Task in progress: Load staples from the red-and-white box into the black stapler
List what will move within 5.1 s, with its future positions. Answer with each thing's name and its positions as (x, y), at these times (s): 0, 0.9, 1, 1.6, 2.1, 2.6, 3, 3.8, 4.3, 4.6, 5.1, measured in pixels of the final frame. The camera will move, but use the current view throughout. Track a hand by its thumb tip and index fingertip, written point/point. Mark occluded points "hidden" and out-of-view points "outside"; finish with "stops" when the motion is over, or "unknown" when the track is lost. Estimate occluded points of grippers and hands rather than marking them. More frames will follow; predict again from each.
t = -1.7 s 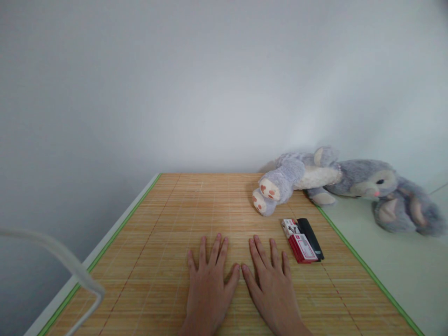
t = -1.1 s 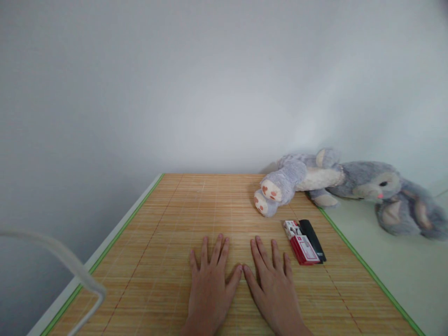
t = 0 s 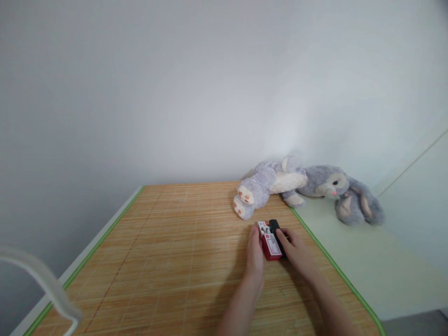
black stapler: (277, 236) (244, 265) (245, 266) (245, 264) (245, 264) (217, 257) (234, 252) stops
red-and-white staple box with sliding tray: (269, 253) (219, 278) (216, 287) (216, 287) (216, 287) (216, 287) (216, 287) (225, 288) (220, 288) (216, 292) (211, 294)
small red box with white label: (272, 245) (210, 282) (198, 271) (189, 253) (190, 236) stops
small red box with white label: hidden hidden hidden (173, 288) (176, 276) stops
small white box with black picture: (263, 228) (220, 256) (220, 256) (220, 256) (222, 241) (222, 228) stops
left hand: (260, 226)/(265, 222) (215, 285)/(201, 255) (204, 270)/(191, 247) (182, 288)/(193, 269) (217, 276)/(223, 255) (220, 291)/(221, 267) (219, 285)/(219, 263) (210, 304)/(220, 281) (216, 290)/(206, 259) (218, 295)/(206, 261) (206, 306)/(209, 288)
right hand: (278, 229)/(275, 232) (245, 256)/(247, 255) (245, 256)/(247, 255) (245, 256)/(248, 255) (239, 259)/(246, 250) (212, 262)/(212, 251) (262, 235)/(256, 233) (231, 280)/(237, 291) (219, 261)/(219, 258) (209, 258)/(210, 260) (222, 296)/(216, 304)

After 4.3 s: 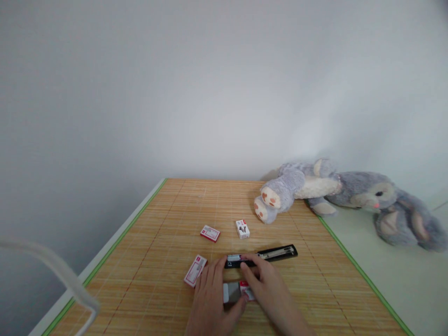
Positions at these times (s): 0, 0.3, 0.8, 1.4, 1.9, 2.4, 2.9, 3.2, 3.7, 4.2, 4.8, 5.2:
black stapler: (260, 258) (260, 258) (260, 258) (260, 258) (249, 257) (252, 256) (257, 256) (259, 255) (260, 255) (264, 255) (263, 238) (254, 254)
red-and-white staple box with sliding tray: (240, 292) (235, 295) (231, 297) (245, 294) (245, 290) (213, 278) (227, 254) (210, 258) (223, 254) (232, 263) (245, 249) (234, 268)
small red box with white label: (210, 233) (210, 233) (210, 233) (210, 233) (210, 233) (210, 233) (209, 233) (205, 237) (204, 237) (220, 239) (231, 231) (222, 242)
small white box with black picture: (242, 229) (242, 229) (242, 229) (242, 229) (242, 229) (242, 229) (242, 229) (242, 229) (242, 229) (242, 229) (240, 229) (232, 243)
left hand: (236, 293)/(226, 259) (238, 298)/(226, 261) (226, 307)/(229, 290) (231, 309)/(233, 288) (248, 299)/(239, 265) (217, 277)/(207, 264) (229, 251)/(220, 231) (210, 258)/(214, 239) (227, 248)/(214, 232) (233, 260)/(227, 235) (248, 246)/(244, 228) (233, 259)/(236, 242)
right hand: (242, 264)/(240, 260) (231, 259)/(230, 261) (244, 301)/(238, 309) (256, 286)/(261, 296) (258, 256)/(257, 245) (255, 262)/(252, 256) (258, 260)/(256, 253) (261, 261)/(257, 252) (261, 259)/(259, 252) (263, 257)/(262, 250) (259, 243)/(262, 240) (251, 276)/(247, 260)

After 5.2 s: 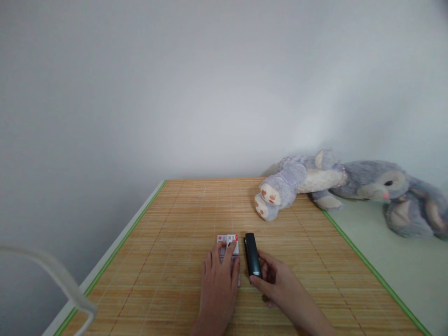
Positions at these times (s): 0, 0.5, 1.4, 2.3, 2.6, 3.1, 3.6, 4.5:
black stapler: (252, 256) (196, 255) (177, 257) (177, 257) (177, 257) (177, 257) (177, 257) (222, 246)
red-and-white staple box with sliding tray: (234, 270) hidden hidden (168, 263) stops
small red box with white label: (222, 243) (183, 239) (165, 240) stops
small white box with black picture: (232, 244) (192, 240) (175, 238) stops
left hand: (234, 260)/(236, 242) (188, 255)/(195, 239) (184, 267)/(192, 259) (241, 272)/(234, 247) (241, 272)/(235, 246) (242, 272)/(232, 245) (241, 272)/(234, 246) (219, 277)/(225, 263)
right hand: (252, 277)/(248, 260) (203, 279)/(201, 262) (213, 270)/(209, 250) (251, 275)/(253, 248) (256, 276)/(256, 248) (254, 277)/(256, 248) (252, 271)/(255, 247) (232, 247)/(220, 239)

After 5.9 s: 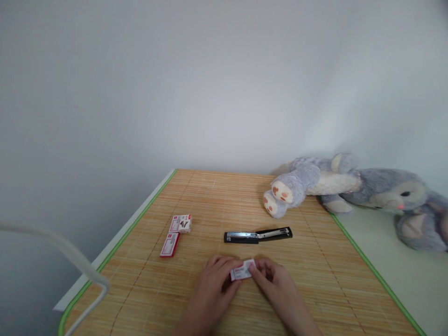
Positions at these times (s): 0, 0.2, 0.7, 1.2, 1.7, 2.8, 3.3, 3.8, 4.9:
black stapler: (258, 236) (258, 236) (258, 236) (258, 236) (258, 236) (258, 236) (258, 236) (257, 234) (249, 244)
red-and-white staple box with sliding tray: (243, 271) (253, 268) (250, 268) (240, 267) (249, 267) (258, 267) (255, 265) stops
left hand: (236, 281)/(246, 266) (239, 279)/(247, 263) (235, 282)/(240, 257) (237, 279)/(243, 264) (241, 280)/(246, 262) (246, 277)/(249, 271) (219, 248)/(219, 233) (230, 246)/(232, 233) (233, 252)/(235, 229)
right hand: (251, 265)/(252, 277) (260, 262)/(263, 276) (253, 265)/(251, 268) (246, 264)/(245, 270) (252, 262)/(251, 270) (267, 277)/(261, 266) (254, 252)/(250, 250) (241, 237)/(239, 237) (260, 244)/(258, 237)

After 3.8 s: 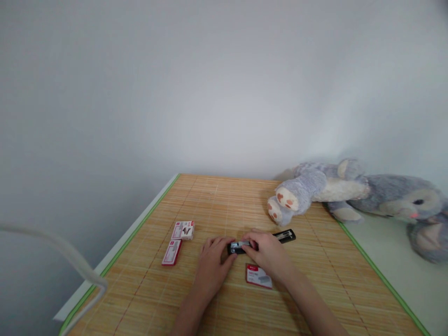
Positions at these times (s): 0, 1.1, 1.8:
black stapler: (261, 243) (253, 253) (275, 253)
left hand: (233, 255)/(236, 241) (236, 262)/(239, 237) (244, 297)/(273, 283)
right hand: (245, 246)/(242, 246) (265, 254)/(263, 246) (271, 256)/(272, 251)

